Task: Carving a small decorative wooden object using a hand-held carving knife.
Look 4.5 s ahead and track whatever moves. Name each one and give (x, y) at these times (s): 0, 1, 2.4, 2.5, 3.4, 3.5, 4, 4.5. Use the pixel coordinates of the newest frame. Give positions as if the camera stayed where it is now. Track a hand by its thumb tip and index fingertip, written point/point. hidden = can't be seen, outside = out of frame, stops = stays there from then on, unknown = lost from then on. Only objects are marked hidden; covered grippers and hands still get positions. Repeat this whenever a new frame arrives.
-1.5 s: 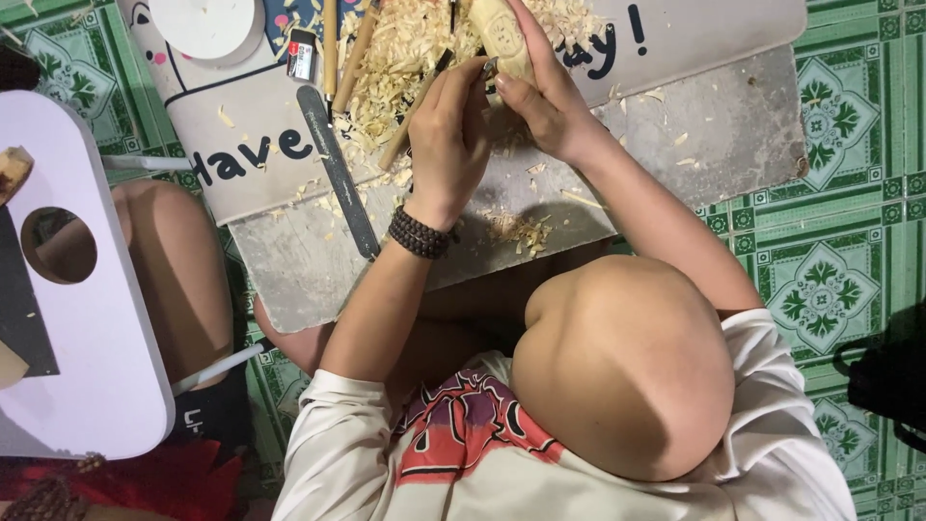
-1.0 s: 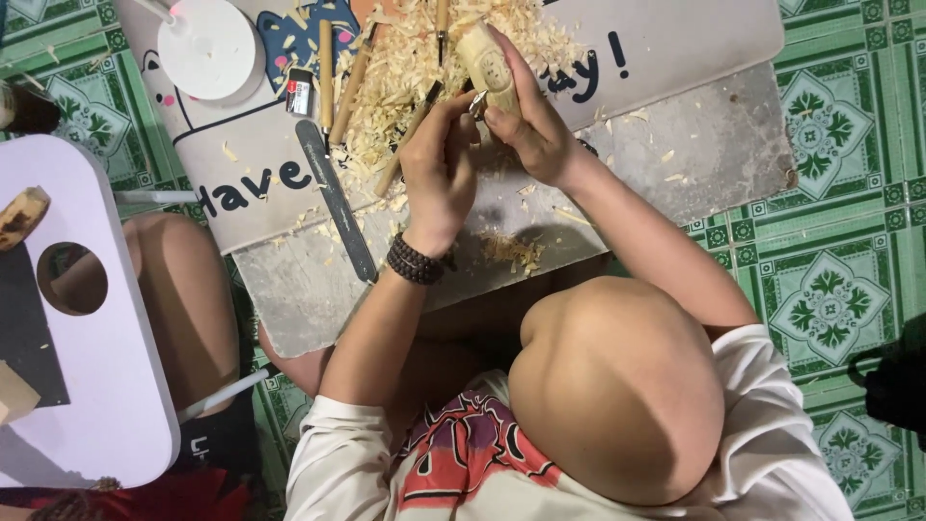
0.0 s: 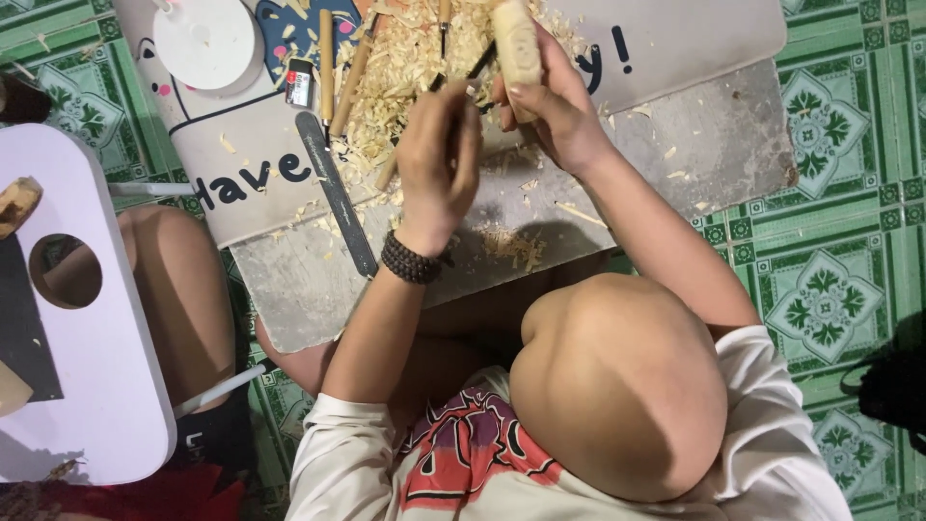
small carved wooden figurine: (517, 46) (506, 59) (499, 63) (498, 62) (551, 7) (531, 12) (454, 59) (484, 58)
dark-handled carving knife: (451, 127) (484, 107) (475, 114) (475, 115) (433, 123) (437, 117) (386, 107) (434, 78)
left hand: (469, 113)/(473, 92) (488, 117)/(491, 85) (482, 118)/(483, 88) (480, 117)/(486, 92) (461, 106)/(462, 93) (468, 98)/(458, 76) (405, 78)/(415, 79) (459, 73)/(428, 49)
right hand: (511, 88)/(510, 21) (511, 107)/(502, 30) (490, 112)/(499, 34) (491, 110)/(497, 33) (538, 72)/outside (517, 79)/outside (458, 115)/(439, 45) (491, 111)/(470, 60)

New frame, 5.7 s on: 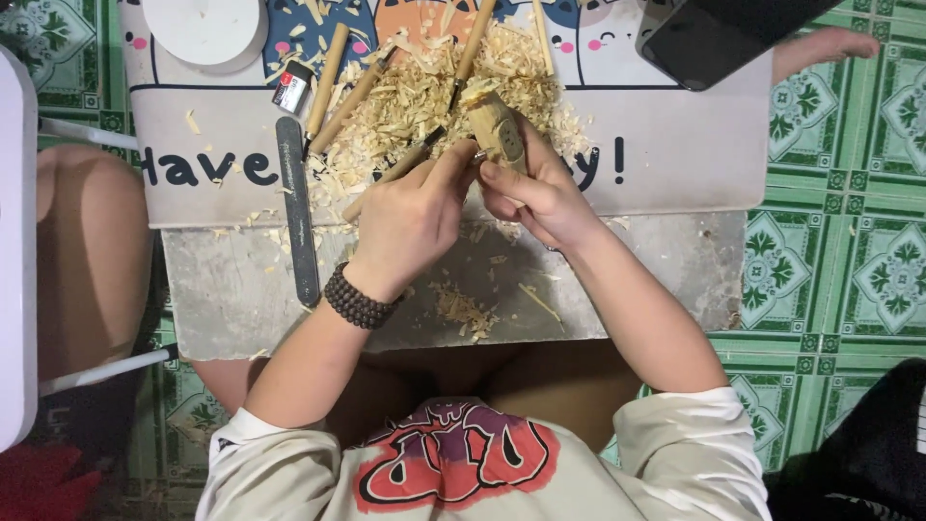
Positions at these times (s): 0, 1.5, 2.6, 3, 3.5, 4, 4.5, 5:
left hand: (469, 172)/(471, 155) (470, 171)/(477, 176) (466, 173)/(475, 177) (465, 174)/(474, 177) (471, 191)/(469, 188) (472, 199)/(468, 191) (468, 203)/(462, 194) (473, 212)/(464, 194)
right hand: (483, 165)/(480, 109) (483, 167)/(487, 99) (477, 170)/(479, 109) (477, 172)/(479, 113) (464, 181)/(489, 117) (466, 189)/(496, 130) stops

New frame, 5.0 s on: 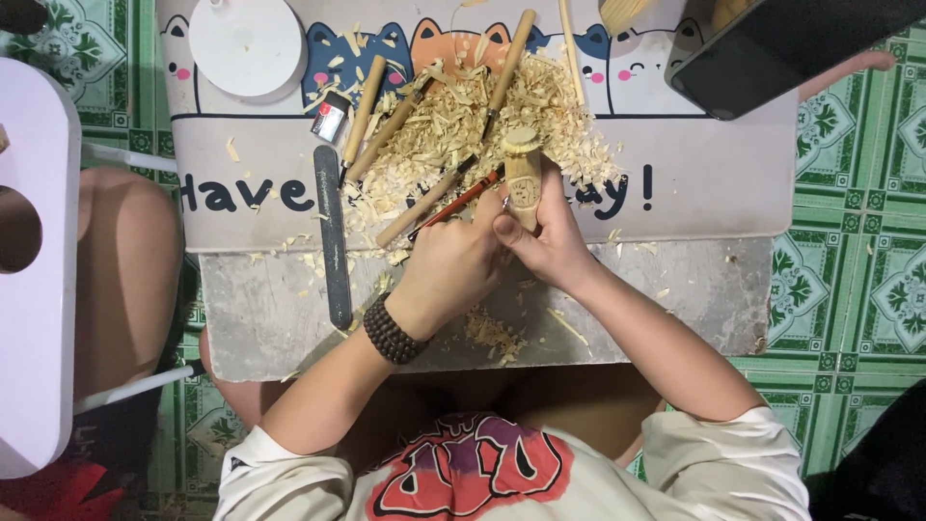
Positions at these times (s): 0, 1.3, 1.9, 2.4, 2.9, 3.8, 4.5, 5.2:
small carved wooden figurine: (522, 175) (525, 166) (521, 179) (527, 186) (537, 205) (532, 160) (529, 172) (524, 175)
dark-handled carving knife: hidden (498, 200) (470, 251) (472, 257) (470, 269) (508, 203) (505, 204) (500, 210)
left hand: (504, 239)/(494, 221) (505, 221)/(506, 205) (504, 214)/(520, 242) (511, 220)/(535, 234) (518, 236)/(542, 244) (505, 202)/(518, 236) (507, 204)/(513, 223) (508, 207)/(515, 222)
right hand: (497, 218)/(519, 157) (500, 207)/(520, 139) (524, 220)/(499, 162) (544, 225)/(510, 173) (563, 239)/(513, 189) (519, 214)/(515, 145) (505, 220)/(524, 143) (505, 217)/(527, 141)

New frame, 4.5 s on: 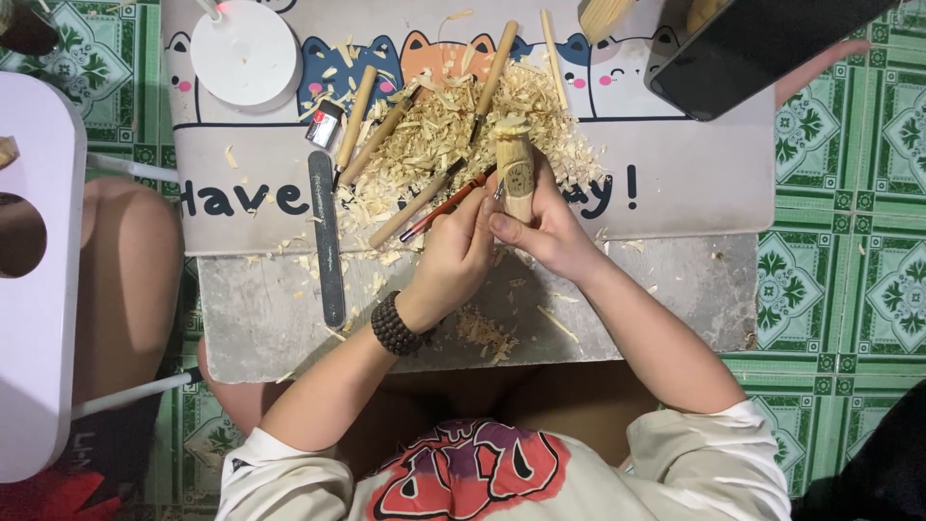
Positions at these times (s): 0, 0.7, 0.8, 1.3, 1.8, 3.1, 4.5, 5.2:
dark-handled carving knife: (492, 203) (488, 209) (488, 209) (488, 210) (490, 218) (463, 263) (441, 225) (455, 221)
left hand: (493, 202)/(501, 222) (495, 205)/(503, 220) (494, 206)/(500, 223) (493, 206)/(495, 227) (493, 207)/(493, 241) (493, 200)/(499, 247) (471, 183)/(475, 180) (488, 201)/(487, 190)
right hand: (493, 219)/(510, 145) (493, 217)/(513, 143) (492, 216)/(512, 142) (490, 219)/(498, 147) (499, 215)/(490, 168) (503, 210)/(508, 153) (507, 209)/(510, 130) (502, 219)/(502, 136)

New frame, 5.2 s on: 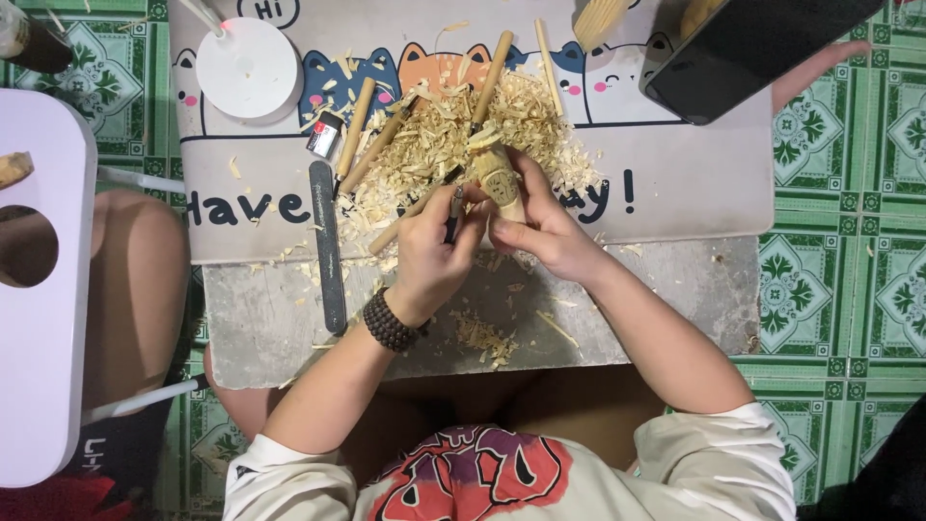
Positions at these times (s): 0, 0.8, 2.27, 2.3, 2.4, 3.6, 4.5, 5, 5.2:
dark-handled carving knife: (451, 226) (468, 211) (409, 207) (409, 206) (408, 208) (406, 207) (408, 212) (417, 226) (426, 231)
left hand: (485, 206)/(483, 195) (473, 214)/(491, 216) (481, 193)/(472, 188) (481, 193)/(471, 189) (480, 194)/(470, 191) (468, 188)/(467, 189) (464, 190)/(469, 184) (464, 196)/(474, 172) (466, 199)/(478, 170)
right hand: (498, 223)/(497, 142) (525, 207)/(499, 153) (508, 214)/(501, 150) (507, 215)/(500, 151) (506, 216)/(501, 153) (494, 218)/(489, 155) (490, 214)/(489, 153) (494, 209)/(495, 149) (491, 206)/(501, 145)

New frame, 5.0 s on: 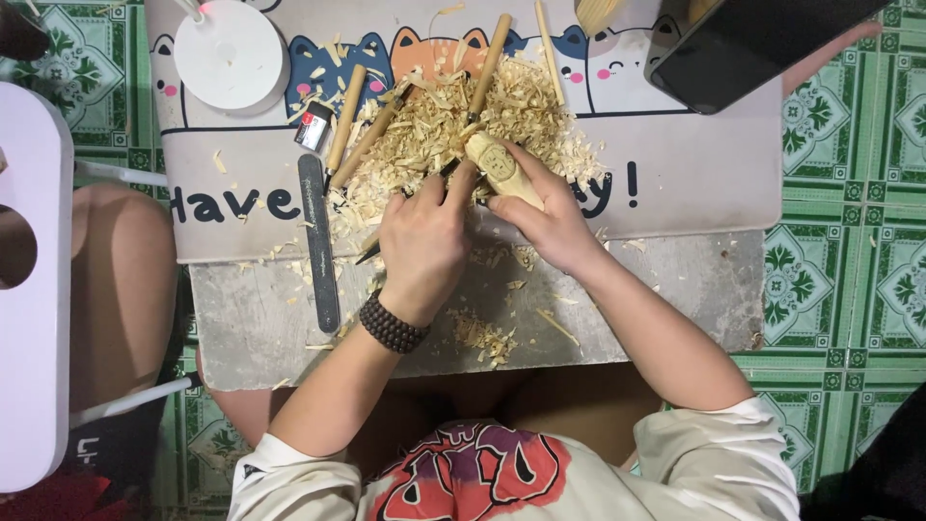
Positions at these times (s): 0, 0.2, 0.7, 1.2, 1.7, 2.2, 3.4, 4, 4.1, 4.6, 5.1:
dark-handled carving knife: (411, 221) (420, 227) (436, 213) (432, 178) (443, 189) (429, 180) (430, 214) stops
left hand: (459, 190)/(469, 164) (461, 193)/(474, 162) (473, 192)/(471, 174) (439, 187)/(444, 181) (476, 196)/(458, 168) (445, 180)/(437, 160) (468, 187)/(462, 170) (470, 190)/(466, 183) (466, 192)/(464, 187) (470, 191)/(467, 182) (467, 195)/(459, 191)
right hand: (491, 203)/(491, 139) (488, 200)/(498, 135) (488, 191)/(512, 126) (494, 193)/(515, 134) (480, 207)/(500, 139) (481, 197)/(488, 142) (485, 189)/(504, 124) (489, 187)/(505, 127) (494, 184)/(511, 127) (489, 188)/(506, 128) (483, 189)/(499, 126)

